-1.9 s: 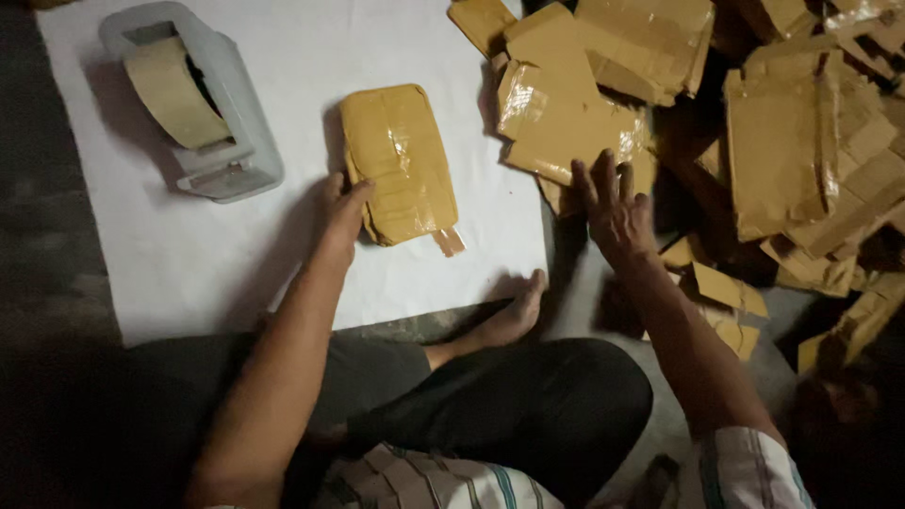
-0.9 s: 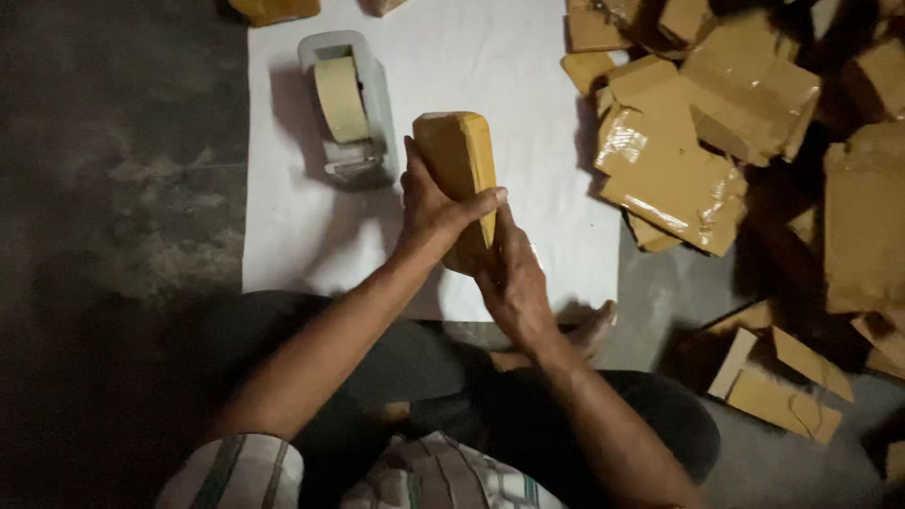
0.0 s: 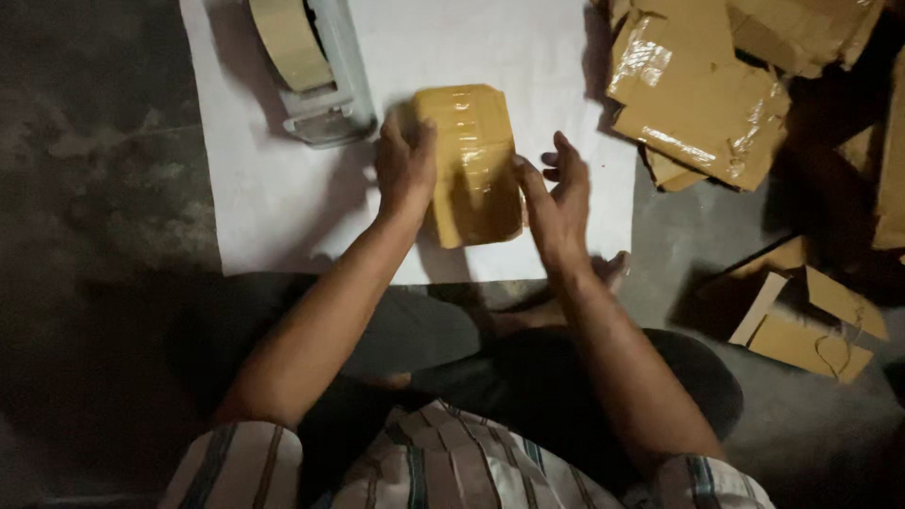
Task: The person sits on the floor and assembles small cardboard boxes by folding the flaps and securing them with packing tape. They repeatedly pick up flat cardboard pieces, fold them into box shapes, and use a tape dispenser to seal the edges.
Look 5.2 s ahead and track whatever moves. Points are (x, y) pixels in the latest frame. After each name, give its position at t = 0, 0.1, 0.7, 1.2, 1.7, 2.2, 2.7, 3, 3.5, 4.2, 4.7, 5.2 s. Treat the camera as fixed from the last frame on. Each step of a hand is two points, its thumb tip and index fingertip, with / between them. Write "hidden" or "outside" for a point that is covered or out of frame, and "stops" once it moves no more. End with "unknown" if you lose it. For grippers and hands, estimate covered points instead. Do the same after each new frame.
small brown cardboard box: (468, 165) (464, 166) (482, 155) (479, 169) (471, 167) (465, 171) (471, 170) (474, 151) (469, 162) (479, 155) (478, 148) (490, 152)
left hand: (442, 115)/(414, 101) (451, 145)/(398, 116) (448, 143)/(412, 98) (443, 143)/(444, 89) (422, 109)/(423, 107) (428, 114)/(428, 109) (434, 112)/(437, 91) (474, 152)/(480, 121) (471, 166)/(474, 134) (494, 153)/(503, 125) (497, 147)/(500, 128) (501, 146)/(507, 110)
right hand: (516, 170)/(557, 140) (522, 172)/(529, 156) (474, 215)/(530, 163) (540, 184)/(544, 167) (509, 190)/(512, 151) (495, 234)/(483, 207) (516, 232)/(516, 228) (489, 233)/(500, 235) (508, 179)/(507, 155) (533, 162)/(513, 132) (513, 172)/(502, 128) (518, 155)/(510, 127)

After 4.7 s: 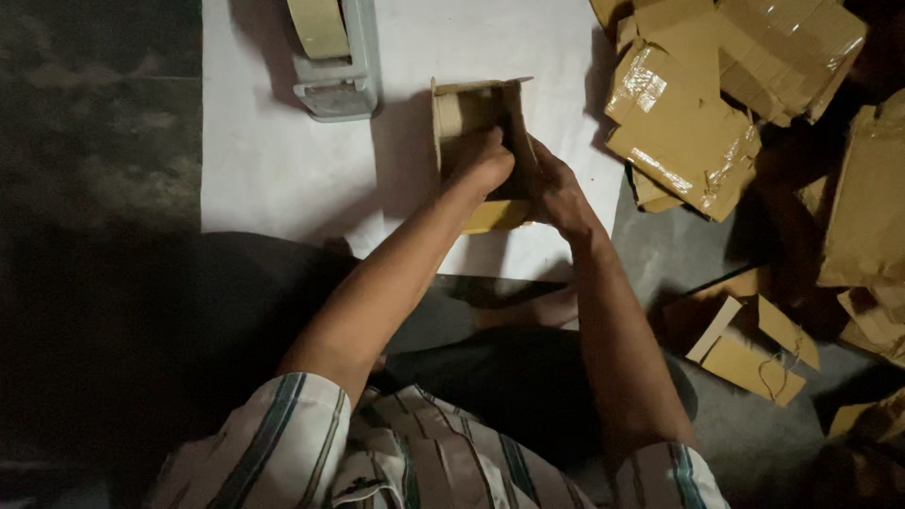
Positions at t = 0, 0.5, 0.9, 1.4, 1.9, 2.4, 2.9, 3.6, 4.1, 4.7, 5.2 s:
small brown cardboard box: (484, 153) (495, 159) (491, 160) (476, 138) (461, 129) (480, 162) (488, 163) (510, 187) (499, 159) (479, 195) (484, 160)
left hand: (499, 155)/(502, 139) (505, 154)/(513, 121) (508, 160)/(513, 131) (475, 210)/(474, 188) (485, 192)/(483, 176) (489, 165)/(478, 151) (473, 170)/(463, 91) (473, 180)/(469, 144) (475, 140)/(471, 74) (455, 122)/(446, 153) (478, 160)/(429, 115)
right hand: (520, 178)/(512, 135) (523, 163)/(517, 137) (513, 179)/(518, 128) (561, 145)/(586, 138) (497, 202)/(491, 188) (520, 191)/(506, 172) (493, 147)/(480, 137) (490, 149)/(488, 133) (509, 140)/(493, 137) (446, 195)/(433, 182) (477, 150)/(450, 141)

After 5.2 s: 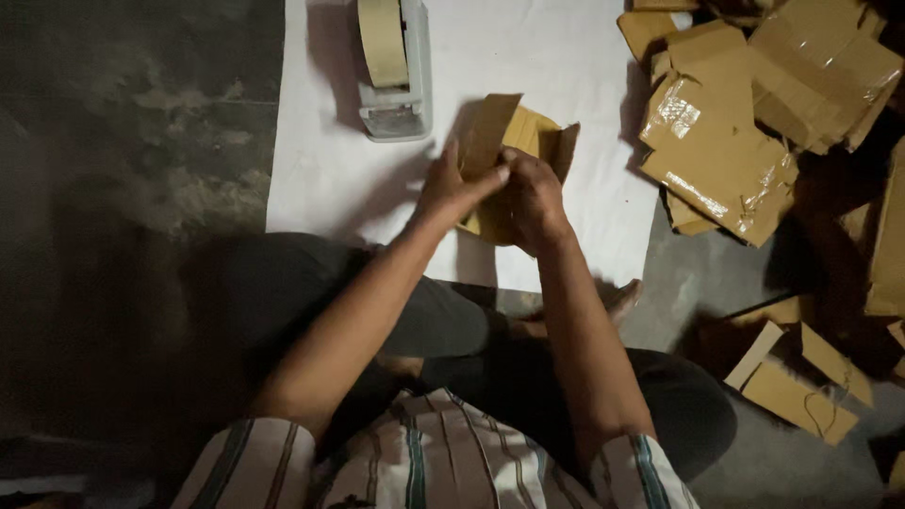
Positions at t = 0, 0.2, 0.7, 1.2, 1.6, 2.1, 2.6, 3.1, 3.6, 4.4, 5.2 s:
small brown cardboard box: (515, 170) (509, 167) (519, 164) (510, 163) (497, 161) (493, 157) (497, 148) (511, 151) (522, 141) (517, 136) (535, 118)
left hand: (509, 170)/(463, 124) (479, 192)/(444, 126) (465, 183)/(451, 127) (468, 184)/(451, 123) (505, 180)/(465, 129) (487, 176)/(449, 135) (456, 190)/(447, 183) (515, 240)/(505, 245) (492, 140)/(479, 99) (494, 139)/(457, 81) (378, 152)/(400, 157)
right hand: (509, 160)/(482, 151) (497, 182)/(487, 161) (503, 144)/(516, 98) (524, 168)/(513, 143) (515, 180)/(526, 161) (514, 178)/(534, 147) (555, 182)/(564, 167) (564, 160)/(579, 143) (539, 173)/(570, 157) (564, 148)/(588, 113) (464, 150)/(463, 145)

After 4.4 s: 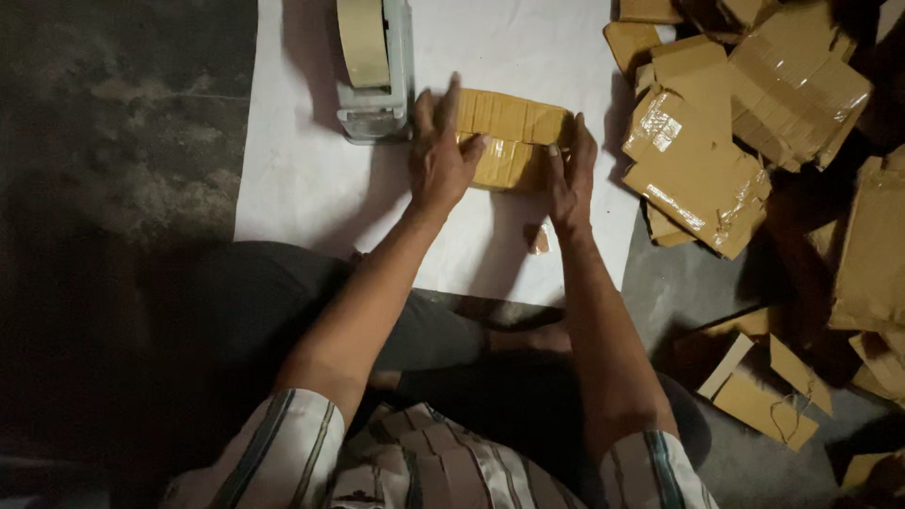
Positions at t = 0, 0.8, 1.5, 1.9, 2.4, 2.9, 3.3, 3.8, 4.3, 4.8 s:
small brown cardboard box: (506, 140) (524, 123) (524, 123) (524, 123) (524, 123) (524, 123) (524, 123) (511, 128) (521, 137) (520, 138)
strip of clear tape: hidden hidden (388, 72) (381, 109) (396, 121) (402, 125) (458, 147) (521, 152) (521, 133) (515, 131)
left hand: (486, 141)/(450, 82) (369, 150)/(390, 155) (322, 126)/(361, 131) (324, 126)/(380, 111) (387, 107)/(391, 114) (396, 113)/(398, 130) (451, 138)/(446, 143) (521, 145)/(524, 135) (508, 126)/(510, 129) (506, 132)/(502, 99)
right hand: (553, 152)/(577, 119) (456, 150)/(455, 146) (388, 81)/(414, 93) (390, 111)/(397, 124) (401, 132)/(413, 129) (408, 134)/(412, 135) (461, 161)/(469, 160) (528, 158)/(526, 166) (529, 143)/(549, 150) (522, 140)/(540, 150)

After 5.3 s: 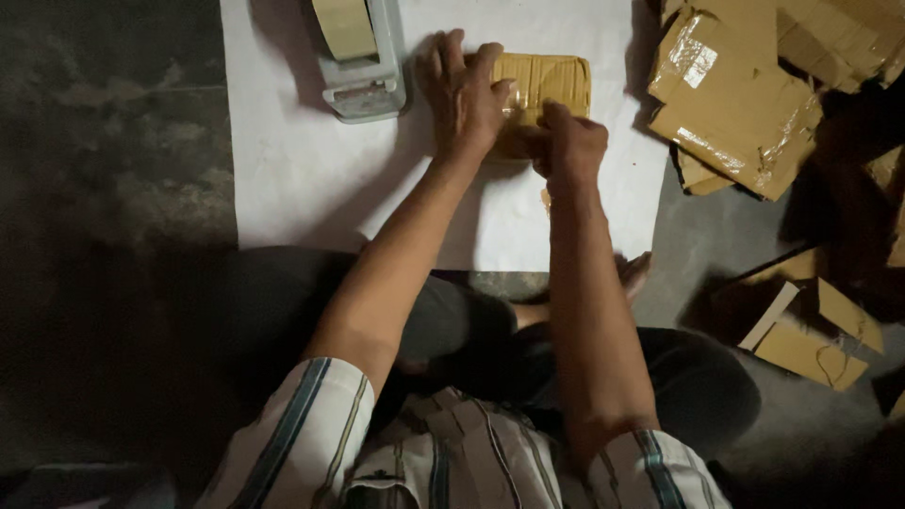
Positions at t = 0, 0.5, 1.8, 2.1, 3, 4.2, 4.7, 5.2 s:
small brown cardboard box: (520, 106) (520, 113) (559, 132) (544, 131) (501, 156) (555, 96) (563, 138) (545, 118)
strip of clear tape: (518, 106) (511, 126) hidden (539, 151) hidden (567, 80) hidden hidden
left hand: (512, 87)/(496, 50) (489, 74)/(467, 40) (498, 107)/(505, 104) (468, 90)/(474, 76) (504, 223)/(536, 79) (518, 112)/(428, 15) (488, 131)/(511, 91) (478, 71)/(480, 29)
right hand: (548, 102)/(540, 120) (530, 123)/(631, 126) (512, 111)/(565, 47) (646, 79)/(662, 53) (580, 123)/(591, 83) (635, 103)/(650, 72) (692, 119)/(641, 96) (633, 141)/(682, 45)

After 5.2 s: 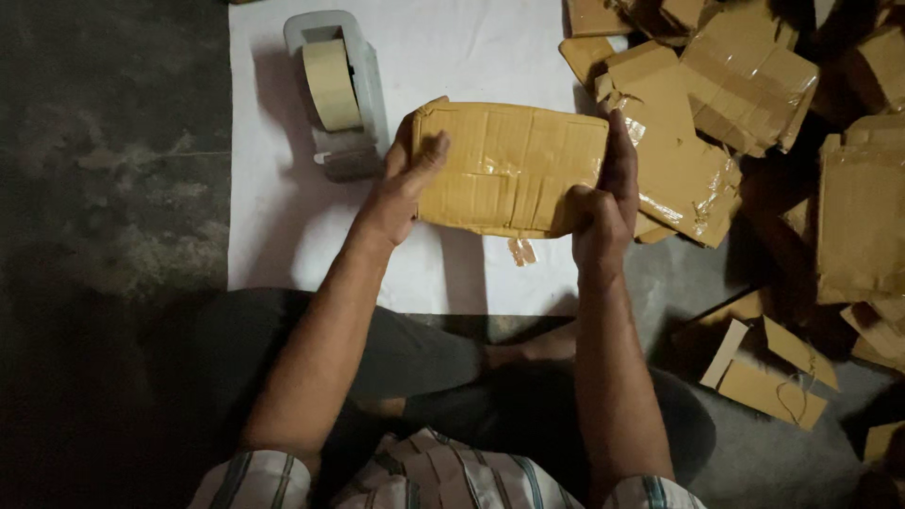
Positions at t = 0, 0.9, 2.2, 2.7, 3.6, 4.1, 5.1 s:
small brown cardboard box: (511, 170) (503, 167) (477, 161) (487, 165) (515, 198) (504, 180) (492, 153)
left hand: (440, 136)/(443, 100) (445, 143)/(436, 114) (504, 239)/(447, 100) (508, 237)/(442, 103) (514, 271)/(503, 133) (494, 262)/(503, 132) (443, 124)/(411, 71)
right hand: (581, 192)/(614, 112) (447, 199)/(477, 134) (505, 208)/(546, 117) (500, 200)/(537, 121) (527, 225)/(545, 125) (538, 186)/(555, 119) (568, 156)/(579, 109)

